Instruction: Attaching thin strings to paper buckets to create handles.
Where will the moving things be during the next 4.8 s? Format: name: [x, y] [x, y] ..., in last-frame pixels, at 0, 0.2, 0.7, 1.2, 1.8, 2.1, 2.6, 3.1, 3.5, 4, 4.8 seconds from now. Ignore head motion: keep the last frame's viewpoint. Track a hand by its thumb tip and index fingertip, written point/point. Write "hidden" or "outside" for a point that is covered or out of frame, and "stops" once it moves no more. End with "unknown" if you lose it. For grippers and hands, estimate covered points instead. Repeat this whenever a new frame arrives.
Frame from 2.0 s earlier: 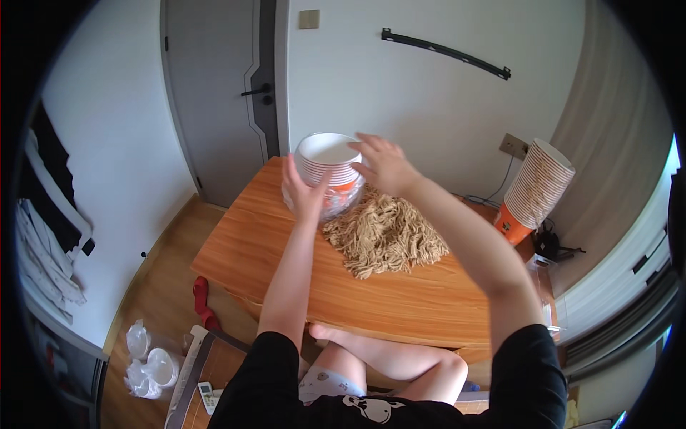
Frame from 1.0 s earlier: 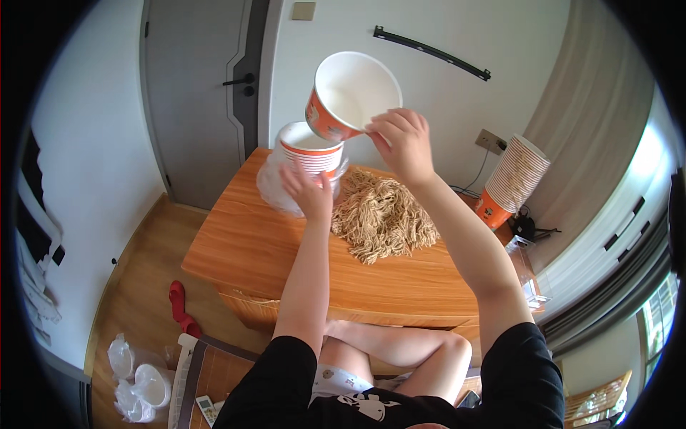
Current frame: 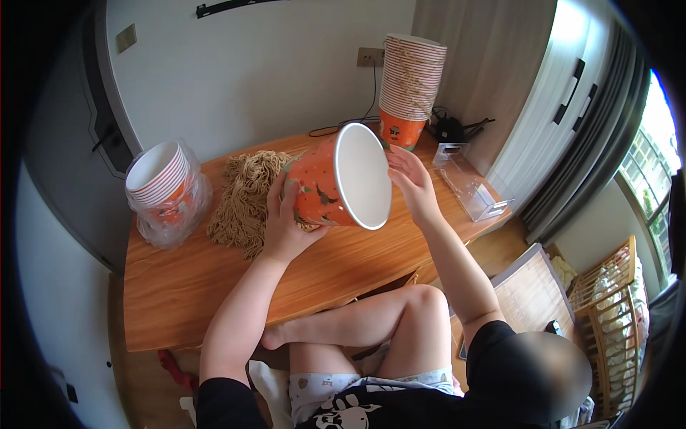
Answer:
orange paper bucket: [339, 180] [339, 186] [339, 192] [343, 186] [345, 184] [349, 186] [363, 215] stops
thin twine string: hidden hidden hidden hidden hidden hidden hidden hidden hidden [303, 128] [364, 286]
left hand: [325, 223]/[296, 180] [325, 227]/[306, 189] [322, 232]/[311, 199] [327, 229]/[292, 182] [331, 232]/[293, 177] [338, 241]/[307, 180] [344, 265]/[329, 199] [265, 186]/[254, 173] [257, 189]/[239, 172] [254, 193]/[238, 176] [293, 230]/[297, 214]
right hand: [390, 168]/[390, 149] [383, 163]/[380, 151] [380, 161]/[378, 156] [392, 162]/[378, 158] [391, 166]/[384, 164] [396, 176]/[397, 171] [470, 170]/[471, 172] [411, 137]/[415, 133] [286, 162]/[290, 160] [324, 108]/[322, 106] outside

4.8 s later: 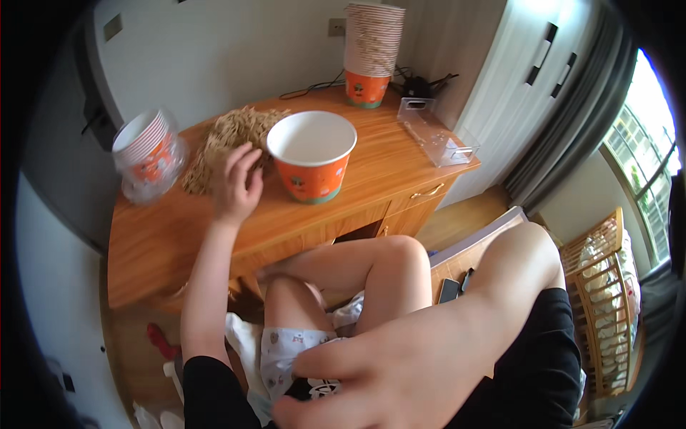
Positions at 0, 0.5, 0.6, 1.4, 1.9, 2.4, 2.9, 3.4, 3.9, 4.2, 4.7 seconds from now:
orange paper bucket: [311, 156] [311, 156] [311, 156] [311, 156] [311, 156] [311, 156] [311, 156] [311, 156] [305, 155] [292, 160] [284, 173]
thin twine string: [280, 173] outside outside [364, 291] [314, 326] [301, 319] [308, 291] [297, 269] [284, 279] [283, 210] [281, 203]
left hand: [254, 172]/[256, 153] [258, 368]/[230, 366] outside [342, 308]/[360, 294] [260, 265]/[277, 291] [303, 297]/[303, 324] [311, 287]/[311, 282] [297, 269]/[293, 271] [278, 229]/[276, 230] [278, 218]/[278, 220] [277, 212]/[274, 217]
right hand: [344, 428]/outside outside outside [364, 259]/[363, 266] [315, 325]/[318, 316] [317, 289]/[300, 271] [324, 280]/[325, 277] [306, 260]/[312, 252] [347, 155]/[346, 145] [313, 186]/[306, 169] [311, 195]/[308, 185]

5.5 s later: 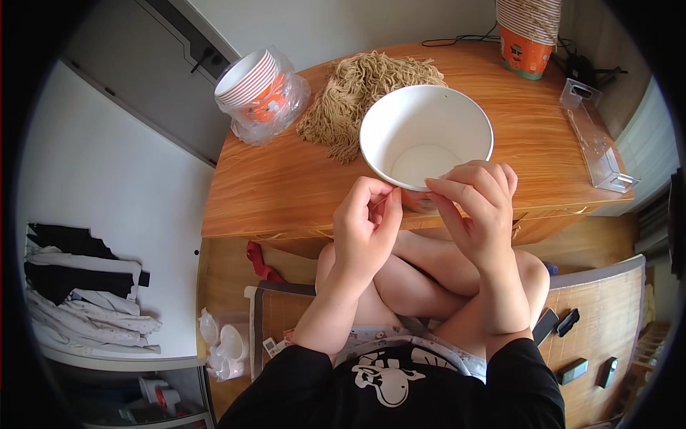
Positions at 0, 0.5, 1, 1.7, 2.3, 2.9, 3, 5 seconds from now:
thin twine string: [387, 231] [379, 257] [383, 262] [404, 230] [413, 213] [423, 202] stops
left hand: [397, 191]/[392, 198] [393, 190]/[390, 193] [401, 189]/[396, 192] [404, 198]/[406, 193] [385, 201]/[388, 191] [246, 411]/[228, 415] [248, 412]/[236, 417] [283, 271]/[280, 263]
right hand: [439, 196]/[436, 185] [435, 170]/[434, 158] [412, 179]/[410, 177] [425, 209]/[422, 200] [420, 208]/[422, 197] [521, 407]/[546, 404] [527, 402]/[553, 396] unknown

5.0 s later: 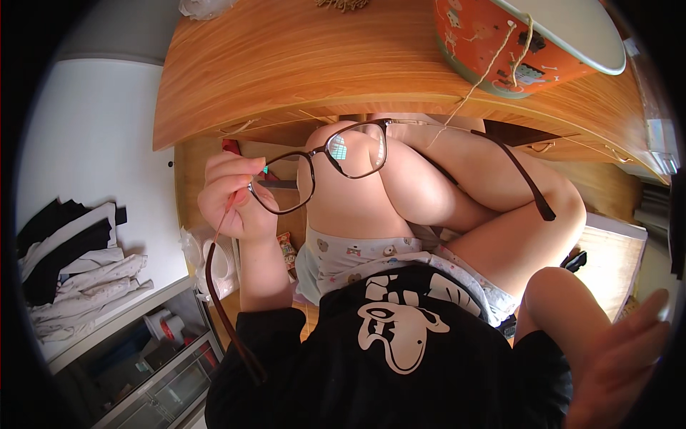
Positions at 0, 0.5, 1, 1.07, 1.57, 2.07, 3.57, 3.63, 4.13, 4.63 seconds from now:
dark-framed eyeglasses: [322, 161] [319, 163] [406, 239] [427, 258] [491, 236] [485, 237] hidden [489, 198] [490, 195] [506, 198]
white remote control: [256, 269] [256, 269] [256, 269] [256, 269] [256, 269] [256, 269] [493, 327] [573, 398] hidden outside
left hand: [242, 193]/[238, 177] [246, 191]/[239, 181] [315, 261]/[319, 231] [345, 272]/[346, 244] [419, 394]/[447, 364] [199, 364]/[209, 386] [362, 356]/[438, 326] outside/[570, 399] unknown

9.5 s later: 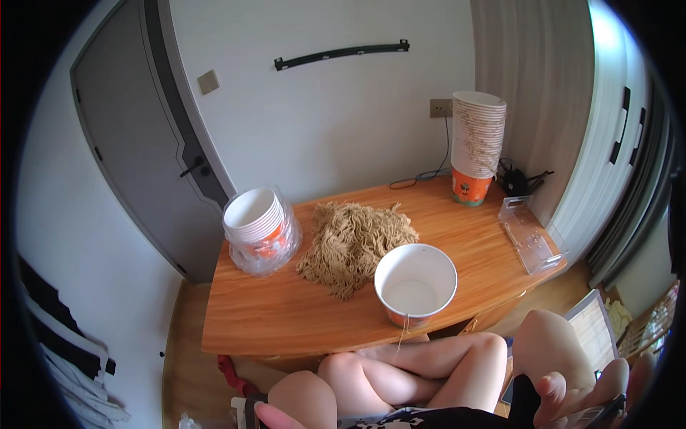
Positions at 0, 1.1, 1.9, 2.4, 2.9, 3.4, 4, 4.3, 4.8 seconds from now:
dark-framed eyeglasses: [600, 413] [582, 427] hidden hidden hidden hidden hidden hidden hidden
left hand: [250, 387]/outside outside outside [335, 381]/[356, 369] [396, 325]/[395, 322] [404, 329]/[406, 325] [399, 331]/[402, 327] [396, 335]/[399, 332] [390, 333]/[391, 325]

